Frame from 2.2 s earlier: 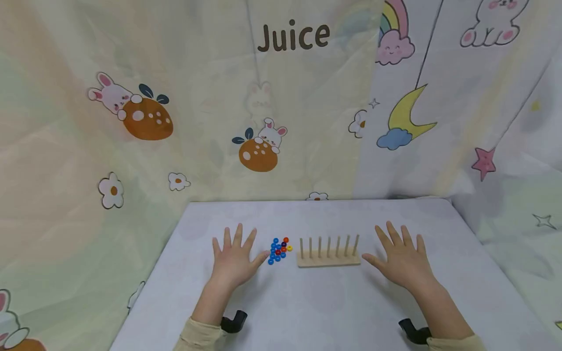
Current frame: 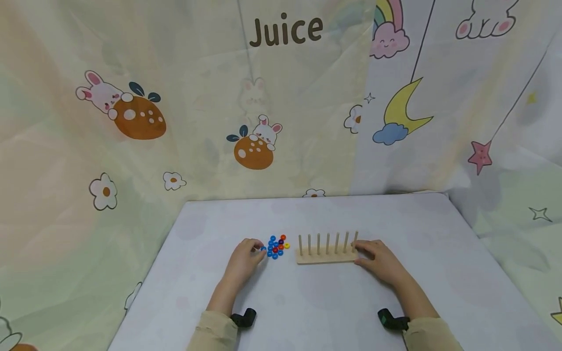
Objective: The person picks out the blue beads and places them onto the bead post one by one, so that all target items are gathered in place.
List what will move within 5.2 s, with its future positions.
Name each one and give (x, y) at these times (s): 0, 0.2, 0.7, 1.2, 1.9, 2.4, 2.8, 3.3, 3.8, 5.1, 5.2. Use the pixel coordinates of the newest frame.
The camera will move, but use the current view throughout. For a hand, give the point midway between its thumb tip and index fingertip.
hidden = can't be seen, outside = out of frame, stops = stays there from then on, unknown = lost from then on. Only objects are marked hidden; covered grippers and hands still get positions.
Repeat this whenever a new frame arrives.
blue bead: (263, 249) (264, 239) (284, 228) (298, 232) (300, 240) (300, 248) (301, 252) stops
left hand: (267, 251) (269, 242) (287, 231) (301, 234) (303, 242) (303, 249) (303, 253) (302, 256) (289, 249) (270, 255) (270, 255)

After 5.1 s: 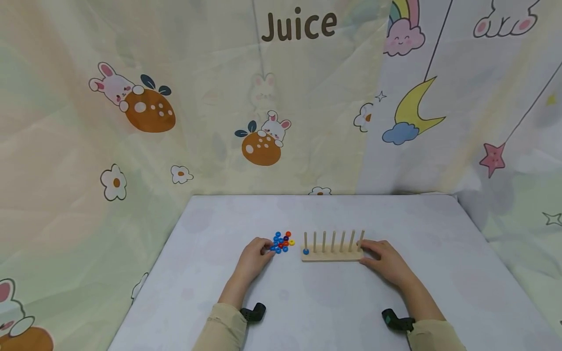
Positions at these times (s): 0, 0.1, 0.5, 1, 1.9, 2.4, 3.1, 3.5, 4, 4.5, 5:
blue bead: (272, 249) (272, 249) (272, 248) (272, 245) (278, 239) (294, 226) (305, 232) (306, 236) (306, 244) (306, 248) (306, 250)
left hand: (276, 251) (275, 251) (276, 250) (274, 248) (282, 241) (300, 230) (311, 235) (311, 238) (310, 247) (310, 251) (308, 251)

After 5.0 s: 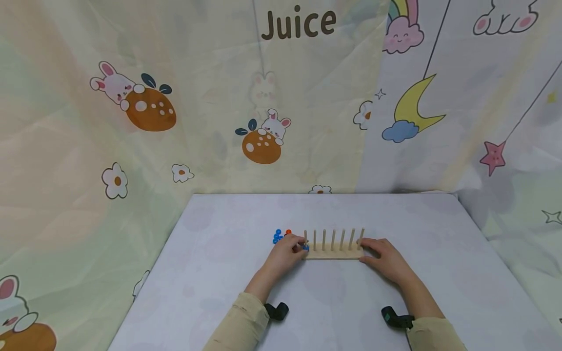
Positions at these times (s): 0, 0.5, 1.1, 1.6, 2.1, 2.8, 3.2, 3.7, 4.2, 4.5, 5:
blue bead: (279, 248) (279, 248) (279, 248) (278, 247) (277, 245) (281, 238) (290, 230) (302, 225) (305, 229) (306, 231) (306, 239)
left hand: (309, 249) (292, 244) (280, 249) (281, 249) (281, 249) (284, 241) (293, 233) (305, 228) (309, 231) (309, 233) (309, 241)

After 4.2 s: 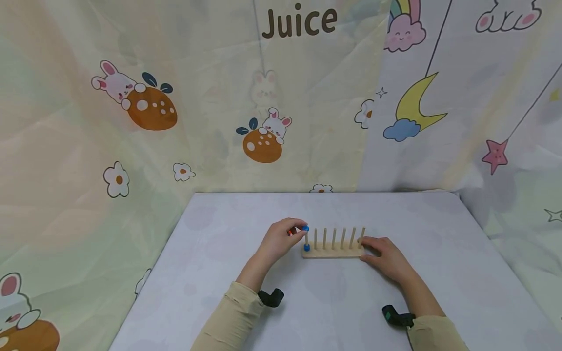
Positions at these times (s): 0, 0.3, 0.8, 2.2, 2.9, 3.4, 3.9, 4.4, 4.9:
blue bead: (306, 228) (306, 230) (307, 238) (307, 244) stops
left hand: (309, 231) (309, 232) (309, 240) (292, 241) (277, 240) (278, 240) (277, 241) (277, 238) (281, 231)

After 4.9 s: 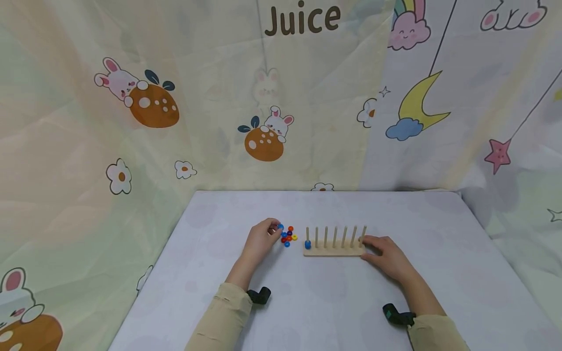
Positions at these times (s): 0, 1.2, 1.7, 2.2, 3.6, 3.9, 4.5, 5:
blue bead: (279, 226) (305, 225) (307, 229) (308, 236) (308, 241) stops
left hand: (283, 229) (308, 227) (311, 231) (311, 237) (299, 244) (290, 247) stops

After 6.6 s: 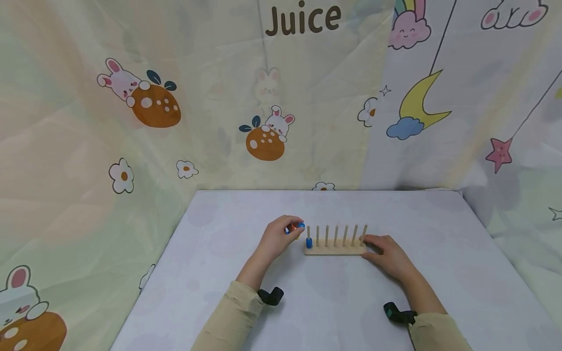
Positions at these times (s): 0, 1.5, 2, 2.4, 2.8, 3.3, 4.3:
blue bead: (301, 225) (309, 236) stops
left hand: (305, 227) (312, 237) (312, 240) (307, 236) (289, 229) (280, 232) (283, 233)

